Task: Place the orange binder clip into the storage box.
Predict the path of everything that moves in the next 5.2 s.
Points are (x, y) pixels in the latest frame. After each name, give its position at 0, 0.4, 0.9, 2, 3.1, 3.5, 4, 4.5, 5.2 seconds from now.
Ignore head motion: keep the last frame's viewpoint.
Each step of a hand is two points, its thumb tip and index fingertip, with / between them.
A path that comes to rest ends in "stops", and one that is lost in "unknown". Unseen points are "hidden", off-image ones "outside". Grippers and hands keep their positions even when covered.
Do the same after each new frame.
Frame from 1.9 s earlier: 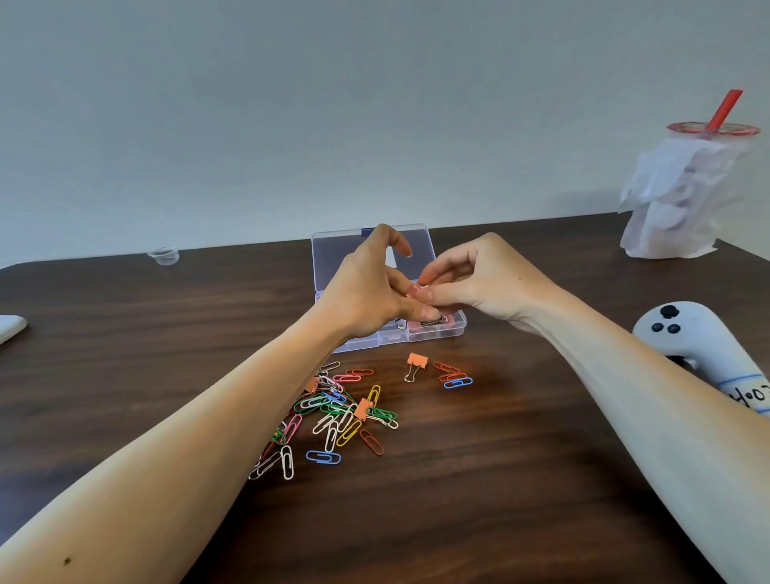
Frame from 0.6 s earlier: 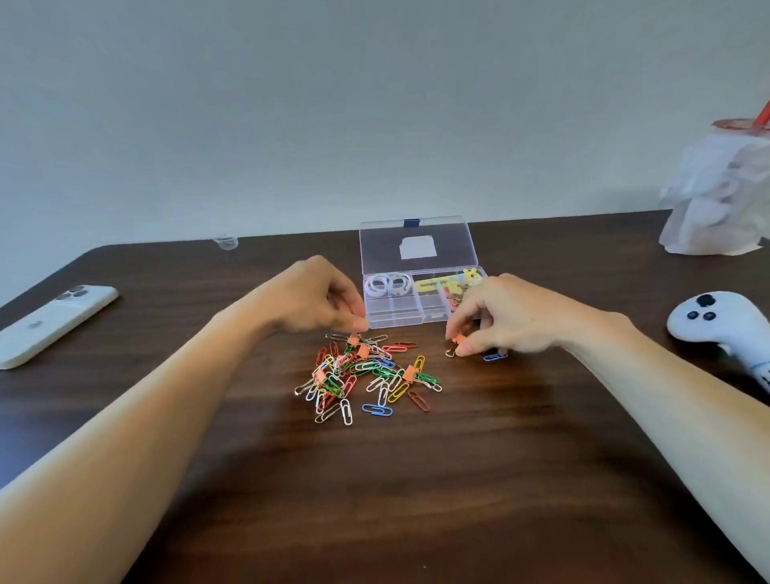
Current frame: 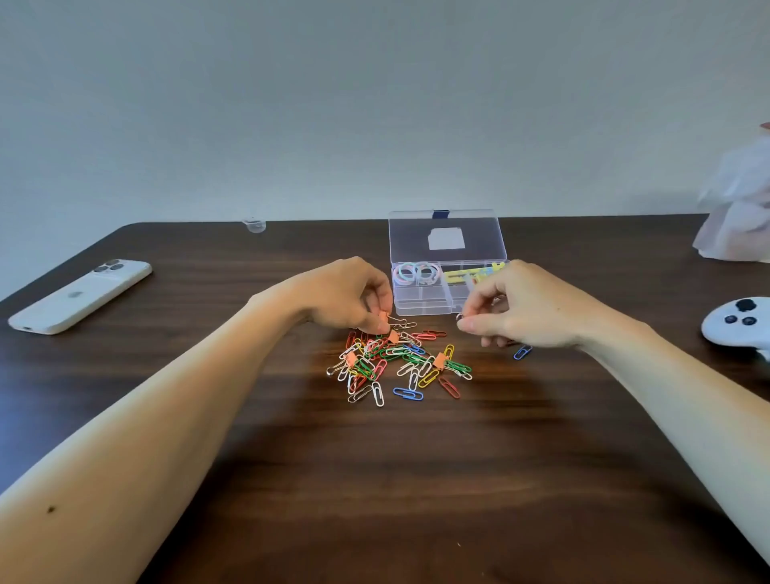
orange binder clip: (464, 317) hidden hidden (431, 333) (475, 354) (475, 354) (475, 354) (475, 354) (467, 352)
orange binder clip: (383, 318) (347, 314) (327, 327) hidden (387, 311) (393, 318) (470, 309) (481, 313) (496, 318)
orange binder clip: (440, 360) (433, 360) (439, 331) (451, 362) (425, 359) stops
orange binder clip: (351, 359) (351, 359) (358, 357) (382, 332) hidden hidden hidden hidden hidden
orange binder clip: (393, 336) (393, 336) (393, 336) (393, 336) (393, 336) (393, 336) (393, 336) (411, 341) (402, 316)
left hand: (385, 330)/(383, 315) (369, 320)/(360, 329) (364, 364)/(361, 346) (370, 319)/(387, 323) (388, 286)/(409, 269) (398, 292)/(419, 278) (392, 293)/(410, 296) (416, 332)/(417, 323) (408, 320)/(414, 324)
right hand: (456, 322)/(467, 330) (424, 364)/(436, 356) (431, 325)/(441, 324) (435, 322)/(428, 321) (428, 312)/(433, 331) (426, 306)/(420, 318) (478, 322)/(444, 304) (500, 309)/(478, 316) (464, 360)/(463, 345)

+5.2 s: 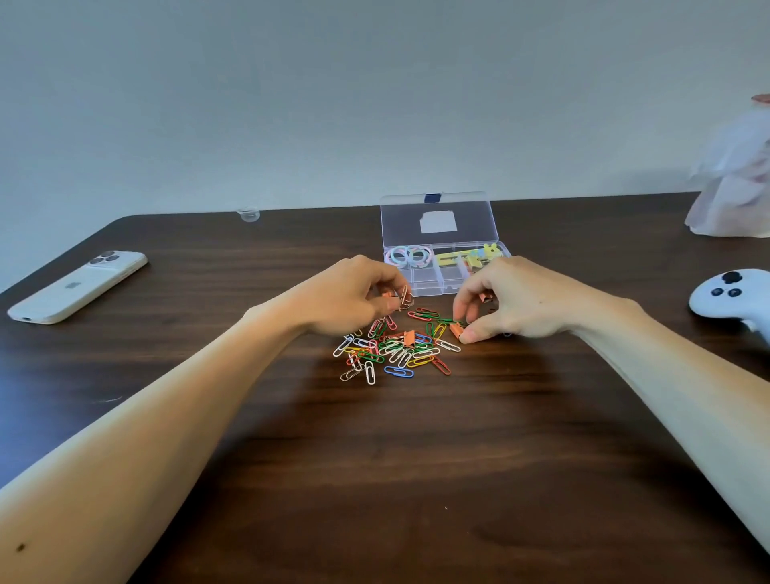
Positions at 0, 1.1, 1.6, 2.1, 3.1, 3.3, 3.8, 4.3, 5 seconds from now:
orange binder clip: (457, 330) (461, 319) (458, 310) (462, 262) hidden hidden (417, 235) (422, 264) (422, 264)
orange binder clip: (485, 296) (485, 299) (483, 294) (493, 253) (408, 270) (408, 270) (408, 270) hidden hidden
orange binder clip: (409, 337) (409, 337) (411, 339) (391, 247) hidden hidden (394, 241) (407, 268) (407, 268)
orange binder clip: (391, 295) hidden hidden hidden hidden hidden hidden (394, 217) (406, 264)
left hand: (398, 301)/(404, 304) (404, 293)/(396, 306) (422, 348)/(409, 330) (408, 255)/(408, 267) (401, 231)/(401, 238) (411, 243)/(411, 245) (383, 234)/(409, 228) (412, 230)/(425, 200) (420, 253)/(419, 232)
right hand: (454, 338)/(454, 324) (456, 327)/(453, 328) (450, 320)/(449, 320) (454, 275)/(454, 274) (429, 241)/(414, 230) (427, 253)/(424, 247) (426, 255)/(414, 245) (433, 257)/(422, 242) (427, 246)/(422, 241)

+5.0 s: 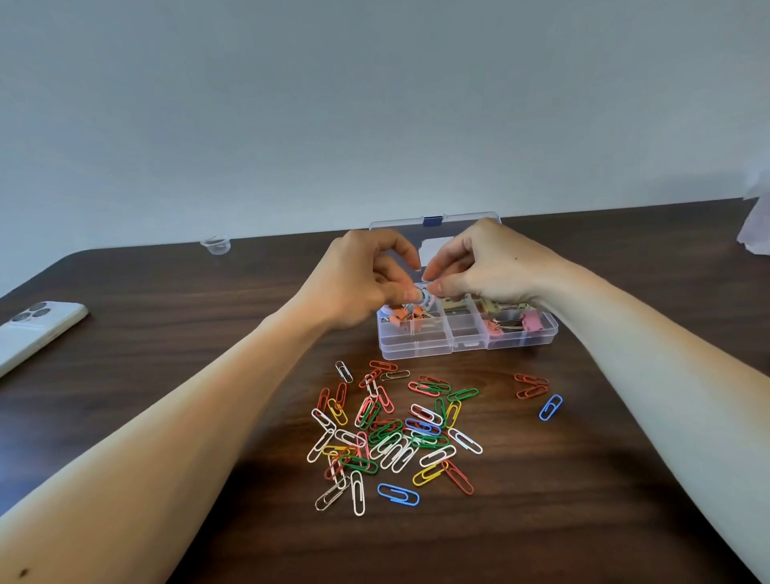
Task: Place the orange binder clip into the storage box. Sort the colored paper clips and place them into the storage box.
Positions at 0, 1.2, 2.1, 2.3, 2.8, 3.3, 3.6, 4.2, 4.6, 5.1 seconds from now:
bunch of colored paper clips: (390, 432) (387, 441) (430, 443) (414, 455) (414, 455) (402, 459) (411, 442) (393, 329) (386, 345) (393, 366)
left hand: (418, 298)/(416, 272) (359, 485)/(354, 351) (471, 453)/(462, 395) (427, 402)/(431, 362) (358, 487)/(376, 382) (404, 467)/(399, 418) (413, 441)/(403, 403) (400, 345)/(389, 323) (397, 358)/(386, 333) (382, 367)/(389, 343)
right hand: (427, 288)/(421, 281) (521, 418)/(508, 371) (444, 417)/(437, 400) (503, 350)/(496, 328) (468, 375)/(476, 365) (411, 449)/(416, 413) (422, 426)/(423, 408) (399, 336)/(400, 328) (397, 349)/(394, 335) (409, 356)/(398, 336)

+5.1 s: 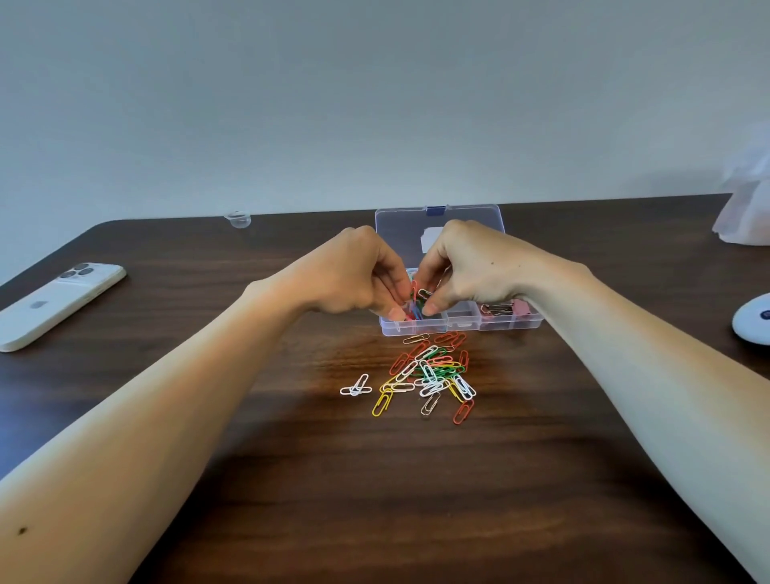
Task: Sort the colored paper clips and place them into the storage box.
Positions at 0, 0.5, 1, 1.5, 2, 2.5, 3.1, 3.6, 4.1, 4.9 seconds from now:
bunch of colored paper clips: (433, 368) (433, 368) (433, 368) (423, 368) (423, 371) (424, 345) (404, 285) (403, 300) (411, 306) (411, 306)
left hand: (398, 319)/(405, 301) (395, 311)/(400, 299) (361, 403)/(379, 354) (390, 404)/(411, 320) (418, 399)/(417, 346) (430, 363)/(421, 340) (408, 301)/(403, 280) (388, 302)/(397, 286) (377, 386)/(402, 327) (410, 364)/(417, 338)
right hand: (422, 312)/(412, 296) (424, 300)/(417, 298) (455, 377)/(451, 352) (443, 384)/(431, 318) (423, 398)/(418, 344) (430, 353)/(434, 344) (409, 295)/(413, 287) (417, 299)/(407, 291) (452, 363)/(446, 330) (445, 361)/(435, 343)

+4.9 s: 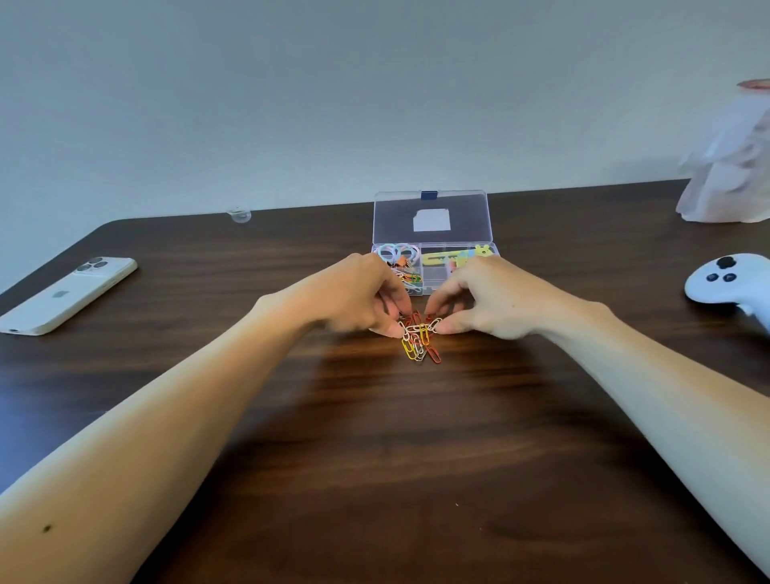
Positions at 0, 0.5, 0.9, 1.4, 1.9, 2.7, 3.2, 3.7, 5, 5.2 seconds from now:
bunch of colored paper clips: (419, 334) (420, 334) (423, 332) (423, 329) (410, 257) (403, 264) (389, 270) (391, 275) (399, 274) (399, 274)
small bunch of yellow, white and silver paper clips: hidden hidden hidden hidden (397, 344) (397, 344) (397, 344) (397, 344) (406, 325) (407, 325)
left hand: (403, 332)/(409, 311) (416, 359)/(418, 310) (421, 349)/(416, 331) (417, 339)/(412, 329) (394, 262)/(390, 258) (397, 272)/(393, 263) (376, 261)/(375, 250) (389, 274)/(385, 272) (399, 336)/(403, 316) (402, 337)/(401, 320)
right hand: (434, 329)/(425, 314) (421, 355)/(414, 311) (422, 342)/(427, 331) (424, 339)/(435, 329) (429, 271)/(441, 270) (405, 261)/(412, 258) (389, 272)/(397, 265) (403, 278)/(396, 269) (431, 345)/(435, 339) (430, 343)/(438, 342)

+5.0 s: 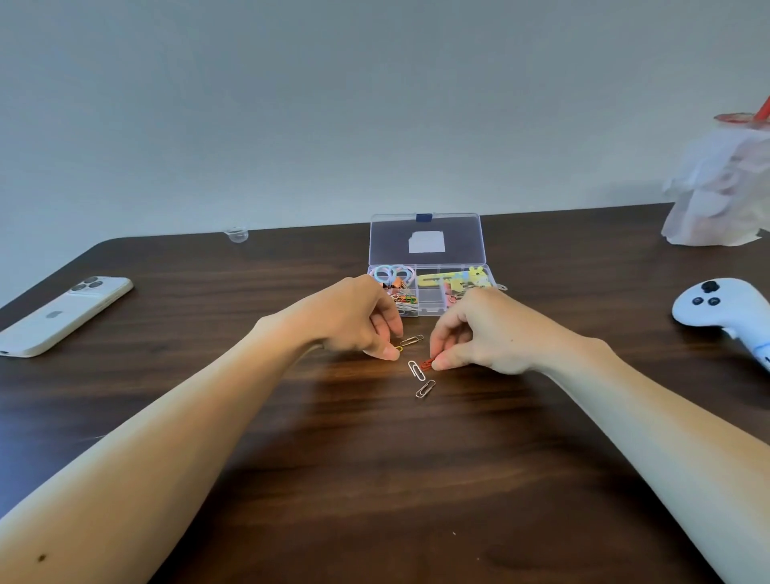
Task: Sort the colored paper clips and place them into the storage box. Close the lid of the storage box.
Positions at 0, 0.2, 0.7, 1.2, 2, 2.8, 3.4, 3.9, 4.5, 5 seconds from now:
small bunch of yellow, white and silver paper clips: (402, 346) (403, 345) (414, 341) (411, 355) (407, 363) (418, 382) (381, 295) (382, 302) stops
small bunch of red and silver paper clips: (428, 364) (427, 364) (444, 353) (432, 375) (437, 361) (438, 378) (413, 281) (392, 295) stops
left hand: (396, 357)/(399, 336) (399, 357)/(397, 341) (411, 343)/(416, 328) (407, 353)/(411, 345) (399, 366)/(408, 355) (413, 381)/(410, 377) (376, 294)/(371, 296) (376, 297)/(380, 285) (384, 278)/(379, 274) (393, 284)/(373, 251)
right hand: (427, 365)/(431, 360) (426, 364)/(434, 363) (446, 353)/(458, 356) (430, 377)/(441, 374) (439, 371)/(443, 365) (445, 376)/(451, 383) (417, 286)/(423, 290) (394, 304)/(395, 293) (412, 275)/(415, 275) (469, 277)/(477, 274)

